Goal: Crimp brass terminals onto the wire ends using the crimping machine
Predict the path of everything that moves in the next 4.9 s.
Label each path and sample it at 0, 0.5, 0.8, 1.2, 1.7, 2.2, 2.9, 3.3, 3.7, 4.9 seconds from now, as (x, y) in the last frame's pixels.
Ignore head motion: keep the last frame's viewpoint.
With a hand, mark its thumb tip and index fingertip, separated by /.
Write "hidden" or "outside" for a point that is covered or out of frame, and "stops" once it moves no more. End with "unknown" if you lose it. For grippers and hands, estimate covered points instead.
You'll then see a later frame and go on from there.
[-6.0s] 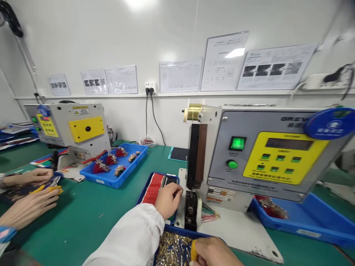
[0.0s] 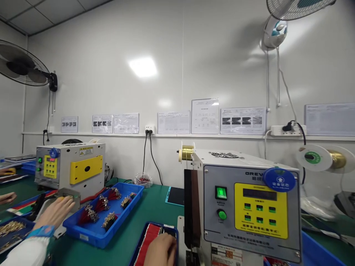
left hand: (171, 245)/(176, 247) (142, 238)/(149, 242) (142, 236)/(150, 239) (157, 238)/(165, 239) (164, 258)/(169, 263) (165, 243)/(169, 244) (173, 238)/(178, 243) (178, 244)/(185, 246) stops

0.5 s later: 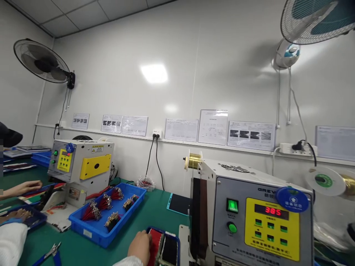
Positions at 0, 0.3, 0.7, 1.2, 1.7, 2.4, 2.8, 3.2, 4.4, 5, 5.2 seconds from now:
left hand: (145, 243)/(151, 247) (145, 241)/(152, 245) (160, 244)/(167, 247) outside (167, 251)/(170, 253) (177, 246)/(182, 252) (183, 252)/(190, 256) stops

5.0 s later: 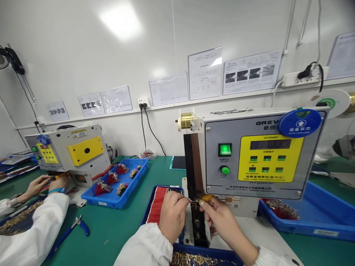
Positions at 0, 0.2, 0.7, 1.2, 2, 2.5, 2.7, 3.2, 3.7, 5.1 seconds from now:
left hand: (184, 201)/(190, 203) (183, 200)/(189, 202) (183, 201)/(187, 205) (183, 201)/(187, 205) (185, 201)/(189, 203) (185, 201)/(189, 202) (185, 202)/(189, 203) (176, 197)/(181, 197) (171, 211)/(176, 213) (173, 197)/(176, 200)
right hand: (200, 200)/(203, 206) (200, 198)/(202, 205) (200, 200)/(204, 207) (199, 200)/(204, 208) (235, 208)/(231, 210) unknown

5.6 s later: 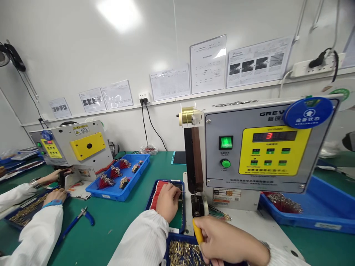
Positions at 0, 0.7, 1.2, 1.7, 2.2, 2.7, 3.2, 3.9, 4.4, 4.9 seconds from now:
brass terminal: hidden hidden (200, 211) (202, 201) (200, 199) (197, 196) stops
left hand: (177, 191)/(181, 195) (177, 191)/(181, 194) (177, 191)/(181, 194) (182, 192)/(187, 193) (182, 192)/(187, 192) (183, 194)/(189, 193) stops
right hand: (209, 252)/(201, 243) (205, 251)/(199, 248) (205, 211)/(204, 212) (203, 202)/(205, 203) (202, 202)/(203, 201) (198, 195)/(202, 202) stops

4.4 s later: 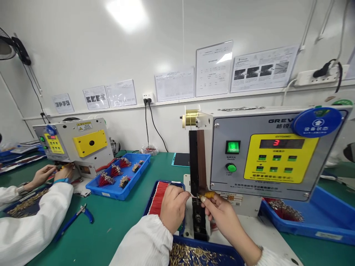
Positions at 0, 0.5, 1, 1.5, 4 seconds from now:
left hand: (185, 195)/(192, 195) (185, 196)/(191, 197) (185, 196)/(191, 197) (186, 196)/(191, 196) (170, 213)/(164, 195)

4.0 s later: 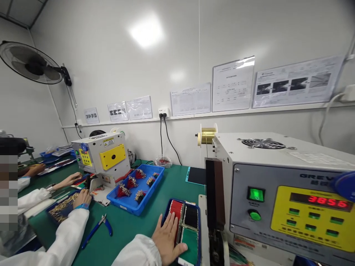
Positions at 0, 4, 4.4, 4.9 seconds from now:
left hand: (185, 240)/(178, 217) (189, 227)/(193, 232) (188, 229)/(192, 234) (189, 219)/(192, 224)

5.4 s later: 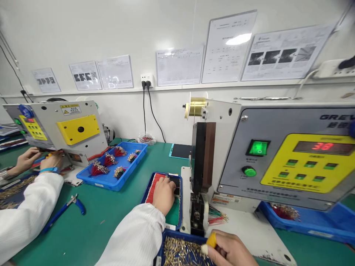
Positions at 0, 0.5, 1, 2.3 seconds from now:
brass terminal: (202, 253) (202, 227) (202, 196) (200, 195)
left hand: (173, 187)/(175, 191) (171, 186)/(174, 190) (182, 188)/(187, 190) (182, 192)/(189, 192)
right hand: (203, 242)/(218, 256) (204, 233)/(202, 228) (204, 193)/(203, 202) (200, 194)/(203, 203)

